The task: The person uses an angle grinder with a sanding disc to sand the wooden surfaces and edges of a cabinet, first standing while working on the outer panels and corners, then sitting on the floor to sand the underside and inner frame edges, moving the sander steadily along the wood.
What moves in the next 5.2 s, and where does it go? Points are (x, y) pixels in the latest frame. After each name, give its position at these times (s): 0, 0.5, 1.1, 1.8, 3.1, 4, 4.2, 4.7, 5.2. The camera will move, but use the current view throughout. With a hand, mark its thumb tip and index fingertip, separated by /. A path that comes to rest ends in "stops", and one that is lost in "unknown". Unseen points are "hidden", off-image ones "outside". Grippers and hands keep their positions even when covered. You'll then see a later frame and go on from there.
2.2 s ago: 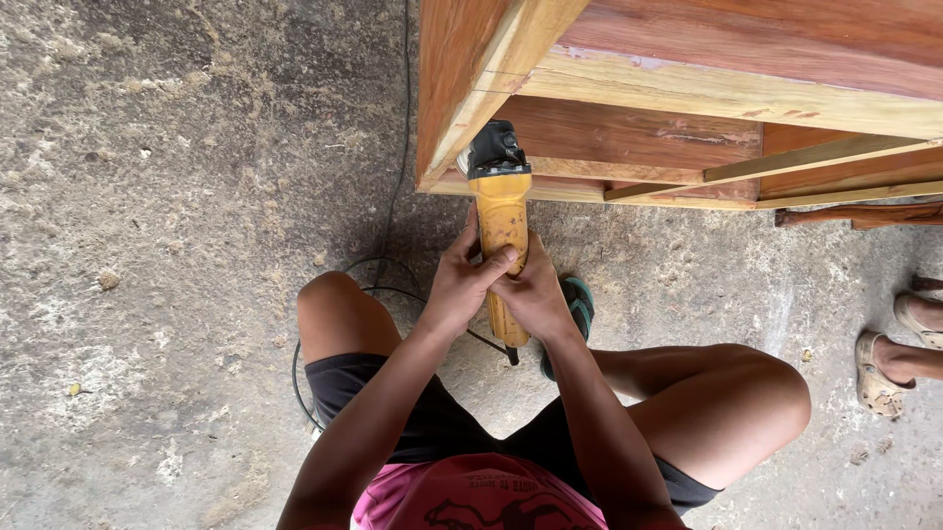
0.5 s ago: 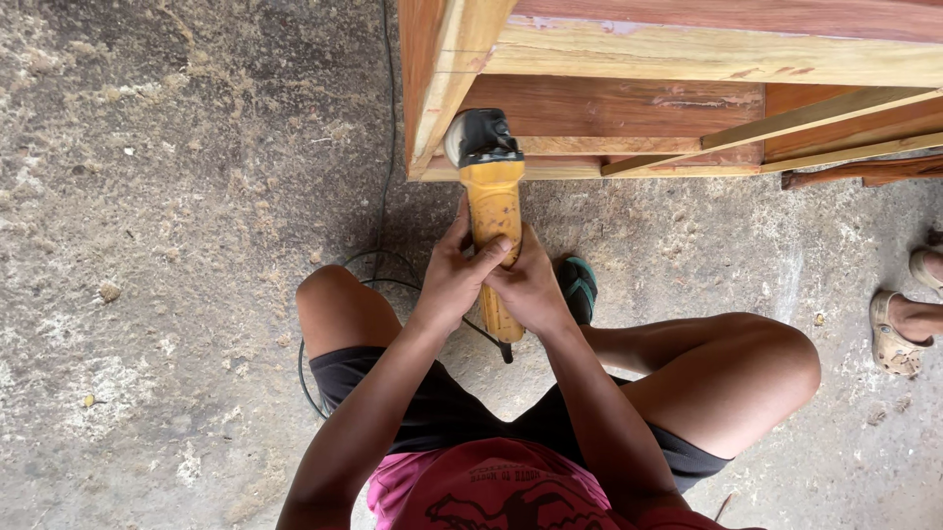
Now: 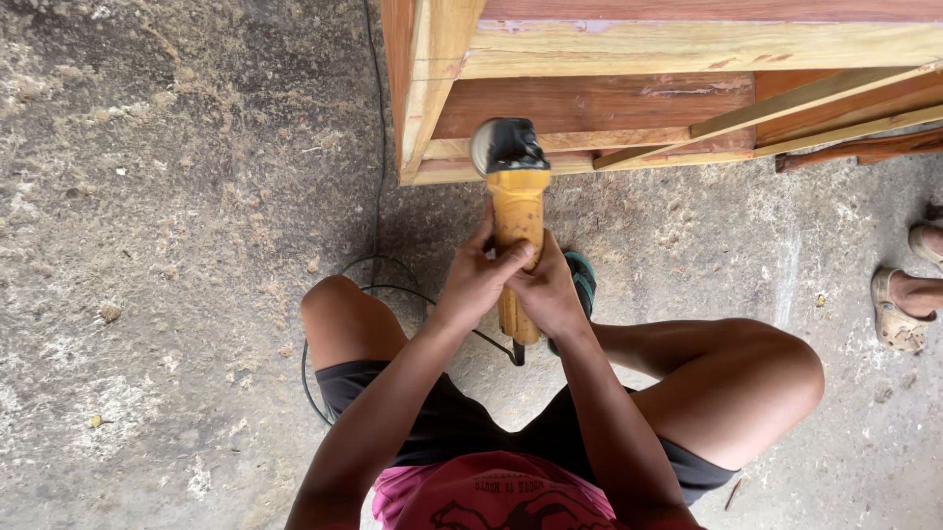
yellow angle grinder: (519, 227) (521, 226) (510, 222) (526, 212) (631, 194) (633, 205) (594, 209) (601, 210) (548, 218)
left hand: (527, 249)/(500, 201) (534, 245)/(517, 206) (526, 243)/(509, 203) (540, 232)/(518, 194) (636, 212)/(610, 172) (637, 223)/(610, 179) (600, 227)/(572, 183) (604, 229)/(573, 183) (559, 234)/(531, 192)
right hand: (483, 260)/(499, 231) (504, 261)/(519, 231) (516, 265)/(533, 228) (543, 257)/(556, 220) (626, 227)/(633, 204) (615, 237)/(624, 210) (597, 247)/(601, 219) (578, 242)/(583, 218) (527, 249)/(535, 215)

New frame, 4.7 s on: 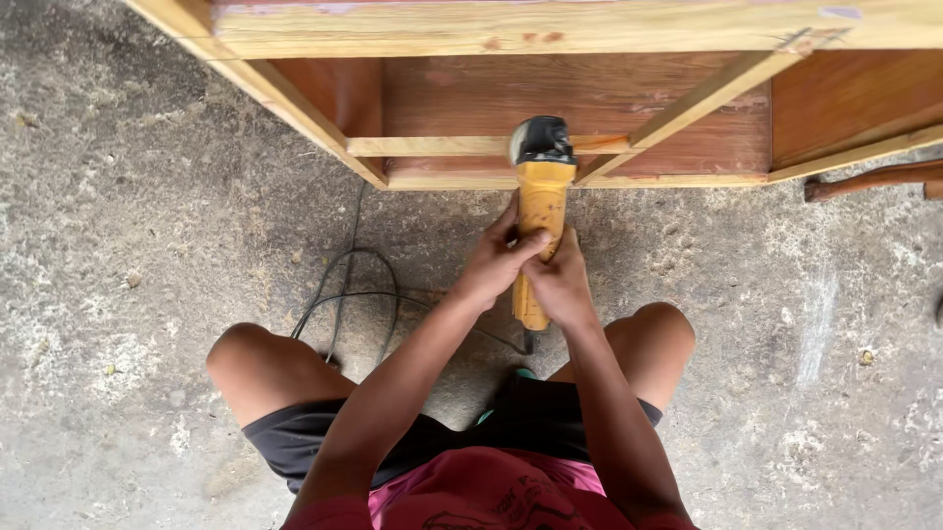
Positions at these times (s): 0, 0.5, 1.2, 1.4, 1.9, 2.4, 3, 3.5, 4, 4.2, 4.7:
yellow angle grinder: (541, 219) (482, 223) (425, 202) (422, 205) (537, 249) (591, 334) (774, 249) (685, 203) (669, 215) (655, 222) (624, 226)
left hand: (543, 239)/(523, 193) (488, 239)/(475, 198) (433, 217)/(411, 175) (427, 220)/(404, 179) (538, 273)/(516, 217) (591, 357)/(596, 297) (780, 274)/(753, 221) (703, 216)/(657, 181) (688, 220)/(658, 187) (681, 220)/(646, 190) (647, 221)/(605, 201)
right hand: (507, 248)/(522, 226) (454, 251)/(471, 220) (417, 238)/(423, 211) (423, 240)/(433, 212) (493, 285)/(509, 254) (567, 363)/(594, 338) (731, 281)/(745, 253) (678, 230)/(678, 207) (648, 233)/(650, 209) (633, 235)/(639, 208) (610, 239)/(618, 214)

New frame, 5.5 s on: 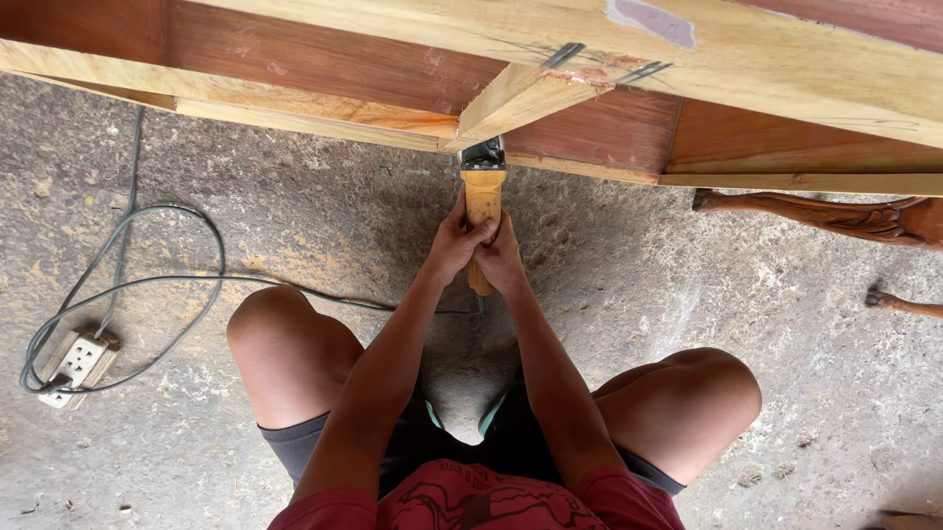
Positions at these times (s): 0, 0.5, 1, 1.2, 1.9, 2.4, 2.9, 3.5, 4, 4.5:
yellow angle grinder: (483, 211) (488, 212) (481, 214) (488, 213) (486, 211) (491, 213) (495, 214) (503, 213) (524, 221) (530, 217)
left hand: (505, 211)/(474, 172) (508, 214)/(478, 176) (504, 217)/(470, 177) (510, 217)/(477, 177) (509, 215)/(475, 177) (514, 217)/(483, 180) (521, 216)/(490, 178) (529, 215)/(506, 182) (554, 226)/(519, 186) (556, 221)/(525, 177)
right hand: (462, 226)/(480, 193) (464, 226)/(480, 198) (459, 228)/(477, 199) (463, 226)/(482, 198) (466, 227)/(481, 199) (471, 227)/(486, 203) (484, 233)/(499, 206) (499, 236)/(518, 203) (517, 239)/(536, 211) (508, 226)/(522, 204)

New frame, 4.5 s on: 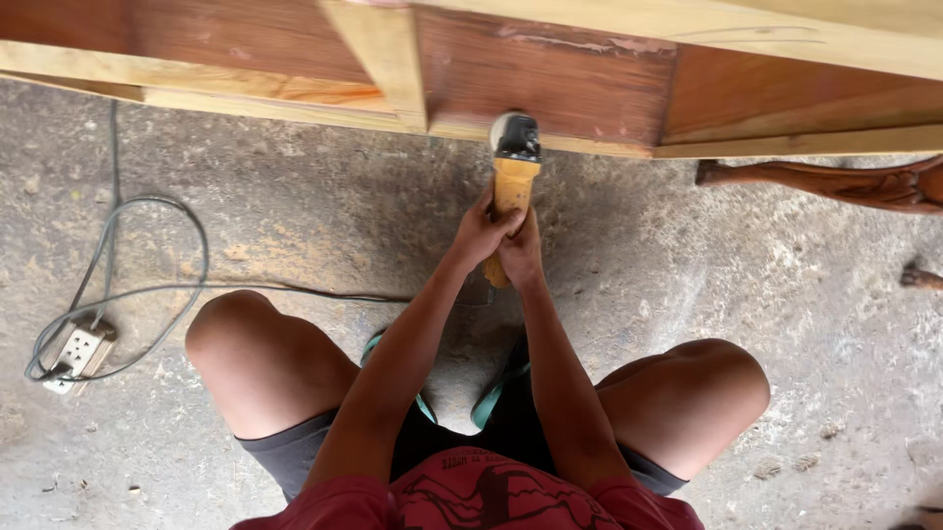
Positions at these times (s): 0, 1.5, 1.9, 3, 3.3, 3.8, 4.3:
yellow angle grinder: (510, 197) (525, 202) (545, 207) (539, 203) (571, 211) (530, 202) (572, 206)
left hand: (536, 201)/(505, 155) (548, 208)/(527, 173) (571, 210)/(543, 171) (571, 207)/(545, 170) (598, 215)/(569, 173) (561, 203)/(529, 164) (598, 210)/(567, 163)
right hand: (485, 208)/(501, 184) (499, 222)/(519, 188) (521, 218)/(542, 196) (531, 222)/(552, 197) (539, 218)/(561, 196) (532, 220)/(553, 191) (529, 211)/(551, 195)

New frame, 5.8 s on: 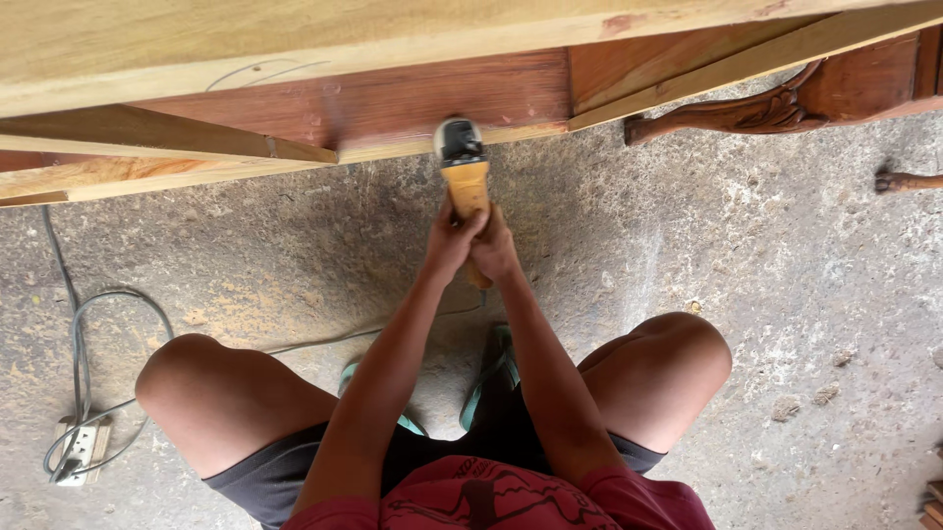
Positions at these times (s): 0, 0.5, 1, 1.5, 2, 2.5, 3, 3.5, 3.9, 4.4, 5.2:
yellow angle grinder: (470, 200) (463, 205) (451, 194) (401, 197) (516, 192) (518, 202) (527, 186) (532, 184) (531, 188) stops
left hand: (494, 196)/(462, 161) (486, 203)/(460, 171) (473, 192)/(435, 158) (418, 193)/(392, 164) (524, 203)/(513, 166) (531, 218)/(516, 176) (540, 199)/(519, 163) (547, 199)/(526, 160) (547, 203)/(524, 164) stops
right hand: (462, 218)/(480, 192) (455, 221)/(474, 191) (415, 211)/(431, 187) (407, 212)/(414, 191) (491, 232)/(514, 202) (507, 225)/(533, 197) (509, 206)/(528, 189) stops

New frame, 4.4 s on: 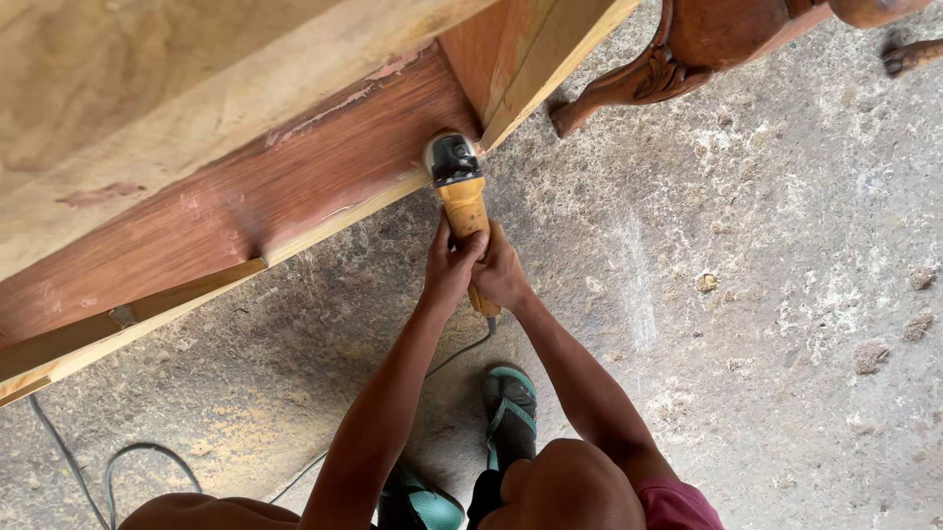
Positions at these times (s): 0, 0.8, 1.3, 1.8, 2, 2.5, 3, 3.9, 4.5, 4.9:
yellow angle grinder: (469, 221) (460, 223) (435, 237) (434, 240) (424, 245) (424, 249) (418, 258) (478, 225) (425, 256) (437, 245)
left hand: (487, 228)/(454, 193) (482, 231)/(449, 196) (452, 244)/(420, 213) (453, 249)/(418, 219) (446, 250)/(412, 220) (444, 254)/(412, 222) (440, 266)/(411, 239) (495, 233)/(457, 199) (447, 261)/(412, 231) (453, 252)/(414, 224)
right hand: (457, 248)/(471, 220) (449, 249)/(463, 219) (427, 262)/(440, 234) (422, 270)/(435, 236) (421, 272)/(432, 237) (419, 273)/(431, 238) (435, 284)/(440, 242) (461, 253)/(477, 220) (431, 281)/(441, 239) (408, 280)/(421, 250)

